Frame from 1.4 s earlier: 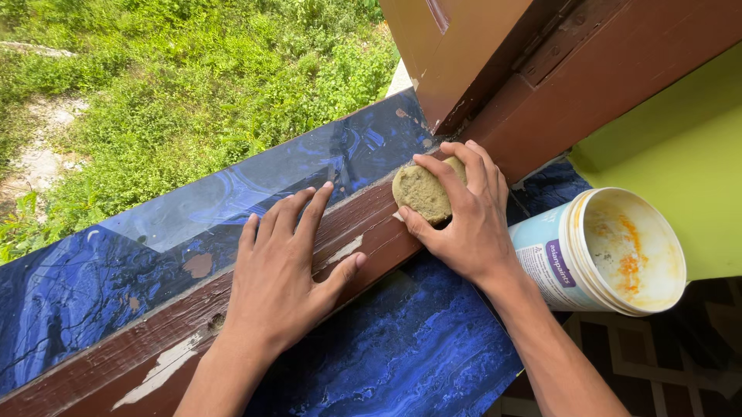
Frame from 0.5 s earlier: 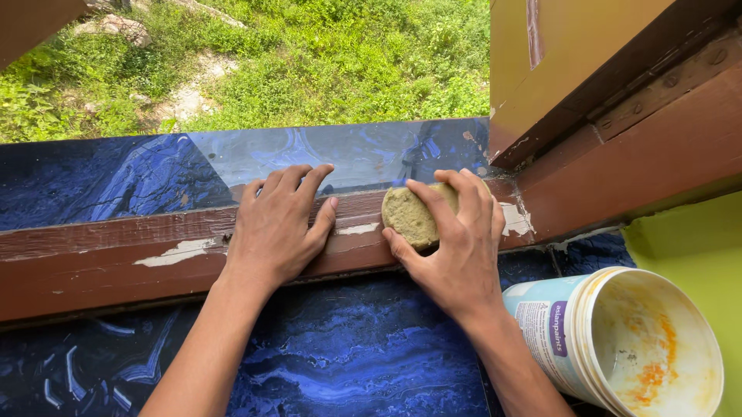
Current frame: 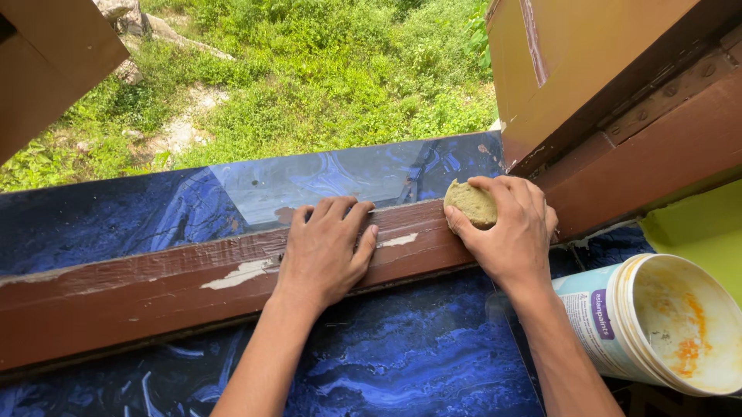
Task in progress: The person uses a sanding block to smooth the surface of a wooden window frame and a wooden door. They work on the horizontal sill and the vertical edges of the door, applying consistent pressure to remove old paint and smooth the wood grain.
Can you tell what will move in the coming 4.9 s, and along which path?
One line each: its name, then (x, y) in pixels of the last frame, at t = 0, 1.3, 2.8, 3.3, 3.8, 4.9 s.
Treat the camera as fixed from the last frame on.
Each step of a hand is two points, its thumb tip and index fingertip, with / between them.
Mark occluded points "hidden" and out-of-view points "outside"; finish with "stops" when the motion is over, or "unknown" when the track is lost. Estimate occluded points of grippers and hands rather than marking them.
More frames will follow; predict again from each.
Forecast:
yellow-green sanding sponge block: (480, 204) (466, 213) (454, 217) (493, 208) (422, 215) (411, 219)
left hand: (374, 229)/(366, 205) (396, 221)/(383, 217) (387, 219)/(378, 217) (362, 235)/(355, 225) (312, 233)/(307, 221) (309, 234)/(303, 231)
right hand: (450, 212)/(473, 187) (437, 234)/(446, 197) (427, 240)/(436, 199) (463, 222)/(480, 190) (391, 241)/(398, 200) (381, 241)/(394, 196)

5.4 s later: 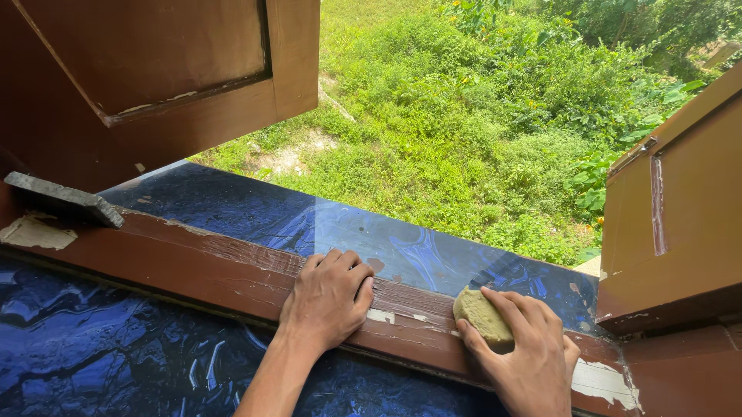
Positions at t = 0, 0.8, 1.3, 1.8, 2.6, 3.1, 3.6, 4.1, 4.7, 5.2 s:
yellow-green sanding sponge block: (496, 320) (466, 316) (452, 314) (523, 333) (444, 311) (526, 353) (508, 347) (411, 326) (445, 316) (287, 256)
left hand: (373, 282)/(368, 277) (374, 282)/(372, 278) (373, 282)/(372, 277) (376, 283)/(374, 276) (374, 280)/(371, 276) (376, 281)/(372, 278) (379, 283)/(376, 282) (370, 281)/(370, 279) (183, 237)/(191, 224) (173, 233)/(186, 215)
right hand: (462, 330)/(486, 293) (427, 322)/(454, 289) (417, 325)/(435, 282) (489, 340)/(513, 305) (401, 330)/(426, 286) (490, 376)/(512, 324) (459, 355)/(491, 313) (375, 364)/(394, 298) (412, 325)/(445, 285) (249, 269)/(282, 230)

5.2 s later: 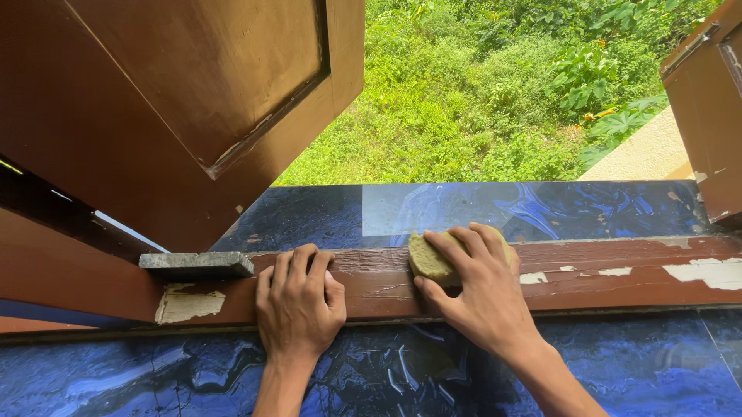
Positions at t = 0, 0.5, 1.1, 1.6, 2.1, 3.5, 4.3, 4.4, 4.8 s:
yellow-green sanding sponge block: (452, 257) (463, 257) (404, 260) (384, 263) (422, 263) (409, 271) (307, 300) (333, 297) (392, 298)
left hand: (327, 276)/(326, 255) (324, 272)/(322, 253) (324, 274)/(319, 259) (304, 272)/(299, 241) (326, 292)/(313, 253) (389, 301)/(381, 243) (291, 330)/(287, 266) (317, 327)/(315, 263) (371, 332)/(370, 266)
right hand: (421, 282)/(432, 234) (443, 284)/(450, 234) (379, 285)/(387, 239) (372, 287)/(366, 238) (408, 291)/(407, 238) (412, 303)/(402, 246) (316, 338)/(298, 277) (343, 337)/(327, 274) (400, 337)/(386, 275)

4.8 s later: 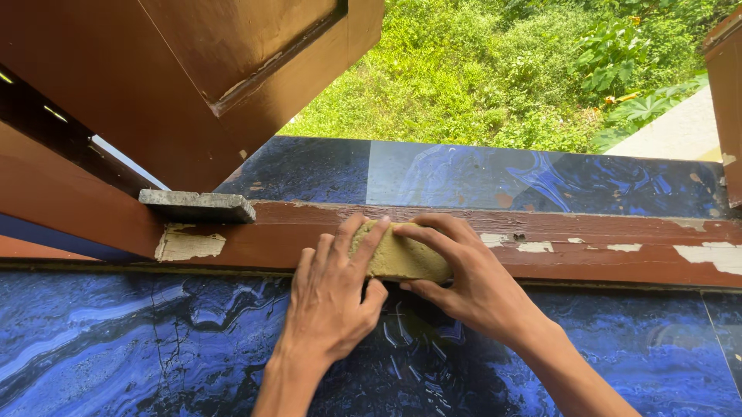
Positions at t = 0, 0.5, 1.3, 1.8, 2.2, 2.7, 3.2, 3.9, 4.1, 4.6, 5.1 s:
yellow-green sanding sponge block: (400, 251) (303, 238) (383, 252) (372, 256) (470, 249) (535, 251) (538, 249) (672, 257) (635, 256) outside (726, 267)
left hand: (376, 284)/(380, 218) (289, 270)/(289, 209) (361, 280)/(375, 219) (354, 288)/(359, 223) (441, 279)/(460, 220) (509, 286)/(535, 225) (506, 283)/(500, 204) (559, 287)/(556, 222) (586, 289)/(581, 224) (600, 289)/(592, 241) (601, 280)/(589, 234)
right hand: (405, 290)/(396, 227) (325, 270)/(306, 213) (405, 285)/(394, 228) (395, 289)/(378, 233) (494, 281)/(478, 230) (556, 282)/(548, 231) (512, 264)/(533, 225) (662, 259)/(671, 232) (602, 268)/(626, 232) (734, 265)/outside (676, 290)/(722, 244)

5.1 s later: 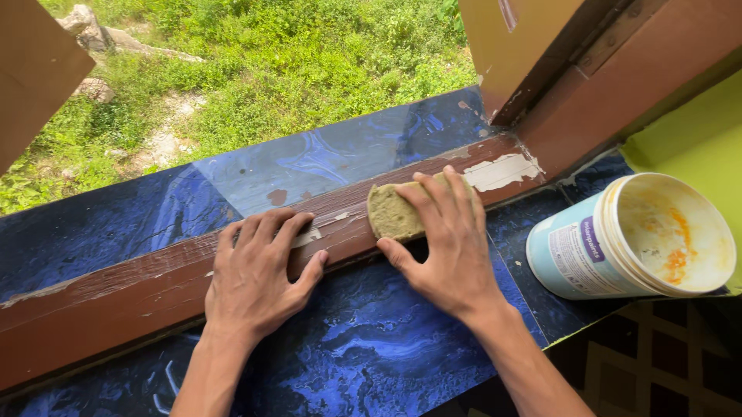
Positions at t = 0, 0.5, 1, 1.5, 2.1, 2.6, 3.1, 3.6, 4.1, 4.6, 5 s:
yellow-green sanding sponge block: (413, 208) (479, 204) (440, 219) (490, 181) (418, 196) (487, 160) (395, 191) (463, 174) (328, 225) (261, 261) (156, 250)
left hand: (323, 259)/(304, 216) (322, 252)/(307, 215) (325, 249)/(308, 214) (328, 253)/(311, 217) (321, 247)/(300, 215) (320, 247)/(300, 215) (319, 252)/(301, 214) (331, 267)/(313, 231) (302, 318)/(279, 268) (35, 364)/(11, 318) outside
right hand: (383, 244)/(404, 188) (462, 241)/(488, 180) (438, 259)/(452, 191) (476, 204)/(512, 161) (408, 227)/(410, 175) (474, 182)/(490, 146) (385, 221)/(392, 175) (465, 196)/(459, 156) (335, 257)/(318, 206) (263, 299)/(251, 242) (172, 291)/(154, 216)

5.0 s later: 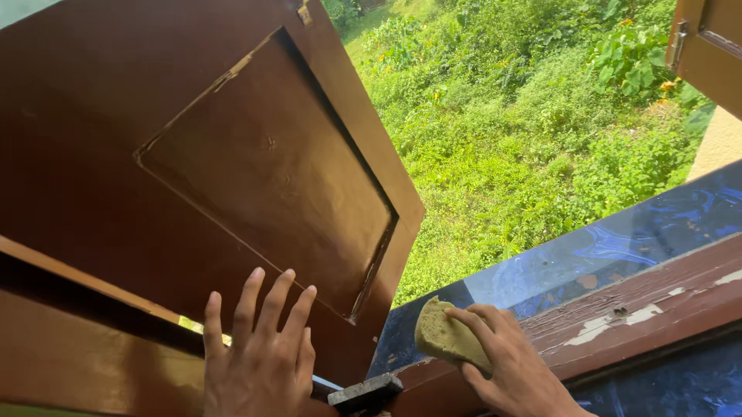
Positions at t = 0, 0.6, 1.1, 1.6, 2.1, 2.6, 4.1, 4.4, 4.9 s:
yellow-green sanding sponge block: (453, 335) (316, 280) (287, 299) (212, 282) (125, 253) (190, 324) (127, 317) (65, 280) (149, 332)
left hand: (305, 335)/(305, 290) (233, 304)/(244, 250) (91, 282)/(99, 234) outside outside outside outside outside outside
right hand: (466, 368)/(451, 309) (319, 308)/(328, 244) (293, 325)/(291, 267) (229, 308)/(204, 248) (164, 283)/(100, 228) (215, 344)/(157, 323) (172, 317)/(71, 317) (124, 296)/(14, 265) (187, 351)/(123, 317)

